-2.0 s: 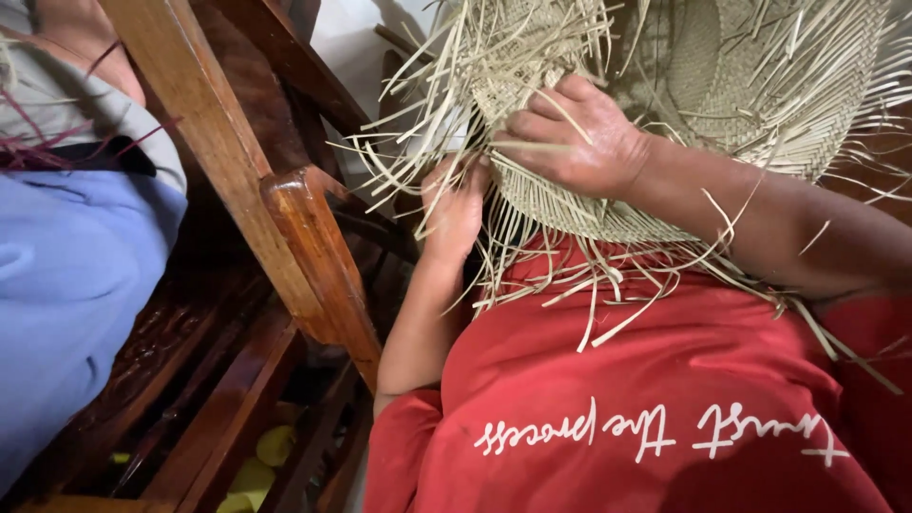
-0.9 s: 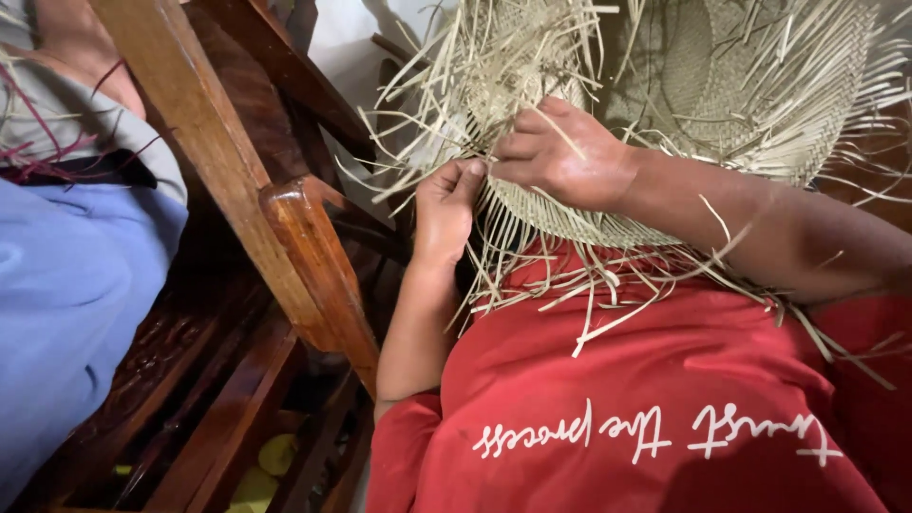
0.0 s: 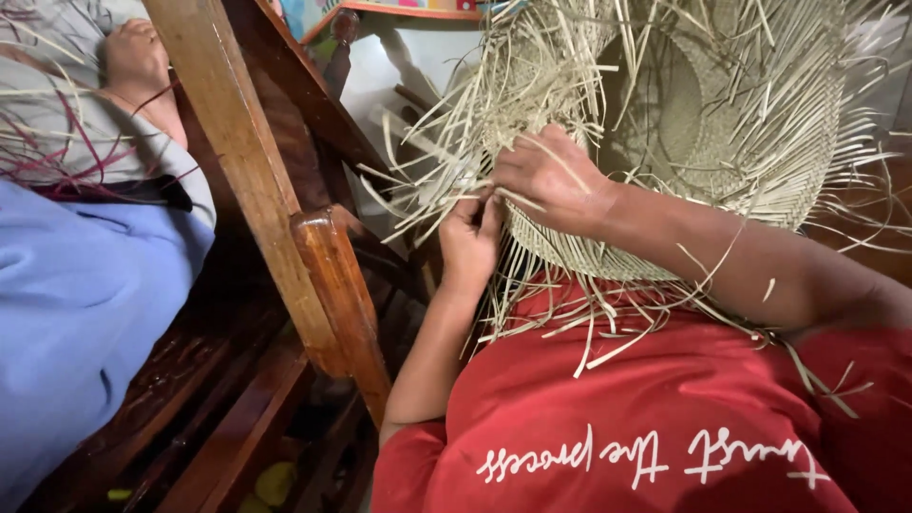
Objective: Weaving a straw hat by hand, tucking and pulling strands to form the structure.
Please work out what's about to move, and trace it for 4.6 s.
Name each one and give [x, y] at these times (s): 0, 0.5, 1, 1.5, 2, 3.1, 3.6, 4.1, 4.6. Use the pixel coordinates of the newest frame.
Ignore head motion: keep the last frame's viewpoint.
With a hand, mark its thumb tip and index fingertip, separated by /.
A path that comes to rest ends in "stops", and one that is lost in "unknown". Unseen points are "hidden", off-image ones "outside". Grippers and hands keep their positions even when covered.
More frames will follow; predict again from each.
left hand: [501, 201]/[504, 201] [500, 194]/[508, 203] [499, 193]/[501, 203] [502, 193]/[504, 202] [492, 182]/[492, 201] [513, 201]/[508, 215] [503, 193]/[500, 199] [508, 194]/[498, 192] [508, 202]/[494, 194]
right hand: [501, 184]/[497, 183] [514, 199]/[511, 199] [507, 187]/[503, 179] [493, 189]/[491, 183] [536, 204]/[527, 205] [609, 235]/[558, 222] [583, 202]/[577, 178] [548, 205]/[534, 194] [516, 192]/[508, 183]

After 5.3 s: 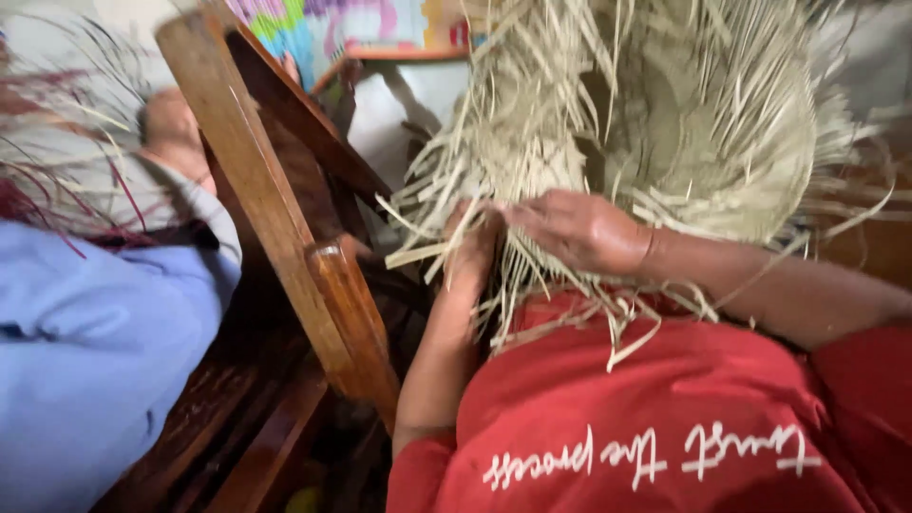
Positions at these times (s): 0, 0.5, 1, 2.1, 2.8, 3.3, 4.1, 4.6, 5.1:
large unfinished straw hat: [627, 121] [644, 106] [643, 116] [643, 122] [635, 116] [645, 98] [618, 105] [617, 106] [624, 78]
left hand: [506, 202]/[498, 207] [504, 198]/[486, 184] [501, 207]/[497, 210] [502, 219]/[497, 215] [488, 194]/[477, 198] [496, 201]/[495, 208] [482, 190]/[487, 196] [490, 186]/[495, 198] [458, 195]/[471, 175]
right hand: [534, 228]/[508, 212] [540, 215]/[512, 213] [517, 200]/[503, 187] [515, 208]/[507, 201] [511, 221]/[494, 216] [504, 241]/[490, 244] [533, 206]/[512, 194] [599, 163]/[599, 152] [600, 151]/[627, 166]

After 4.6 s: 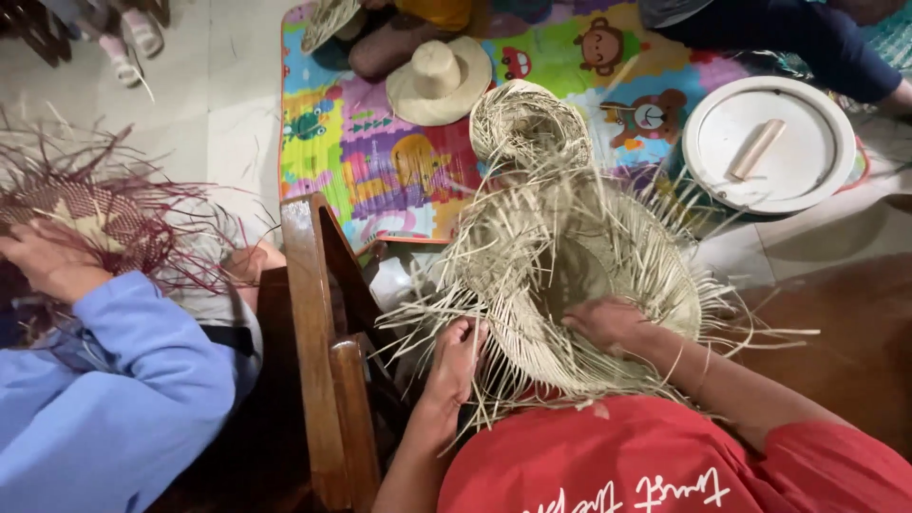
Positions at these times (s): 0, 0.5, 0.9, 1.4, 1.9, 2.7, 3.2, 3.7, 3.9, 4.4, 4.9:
large unfinished straw hat: [573, 282] [576, 267] [572, 271] [574, 241] [584, 216] [576, 221] [580, 244] [574, 262] stops
left hand: [485, 323]/[488, 332] [459, 335]/[470, 325] [478, 324]/[485, 326] [466, 311]/[470, 309] [462, 283]/[465, 289] [471, 289]/[470, 287] [478, 316]/[481, 316] [471, 326]/[477, 328] [469, 326]/[473, 328] [467, 328]/[471, 331] [465, 327]/[467, 339]
right hand: [566, 324]/[567, 320] [566, 315]/[588, 329] [566, 300]/[574, 303] [561, 274]/[569, 276] [558, 265]/[568, 264] [556, 264]/[568, 265] [570, 281]/[563, 278] [516, 322]/[499, 318] [495, 324]/[479, 326] [486, 332]/[490, 327] [489, 299]/[490, 299]

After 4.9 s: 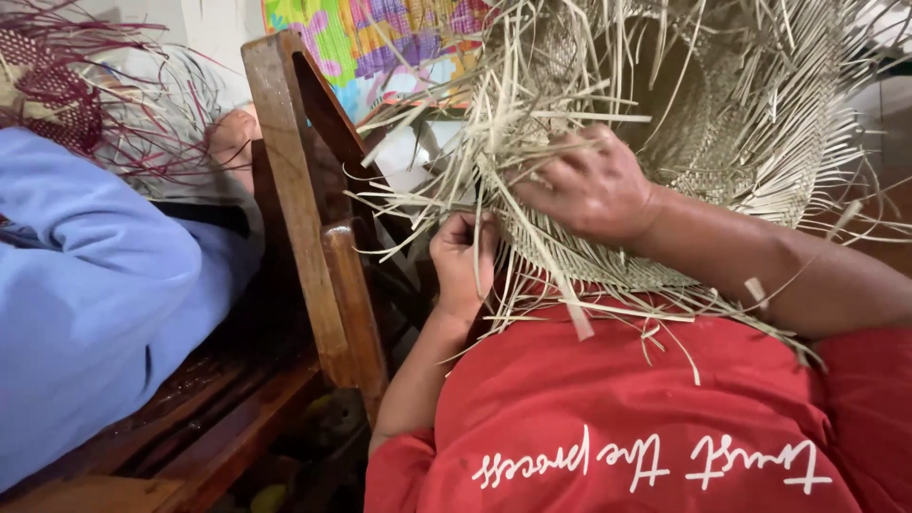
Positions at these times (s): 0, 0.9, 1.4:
large unfinished straw hat: [653, 125] [658, 140] [673, 145]
right hand: [529, 182]/[529, 182] [516, 212]/[521, 208] [527, 229]/[516, 218]

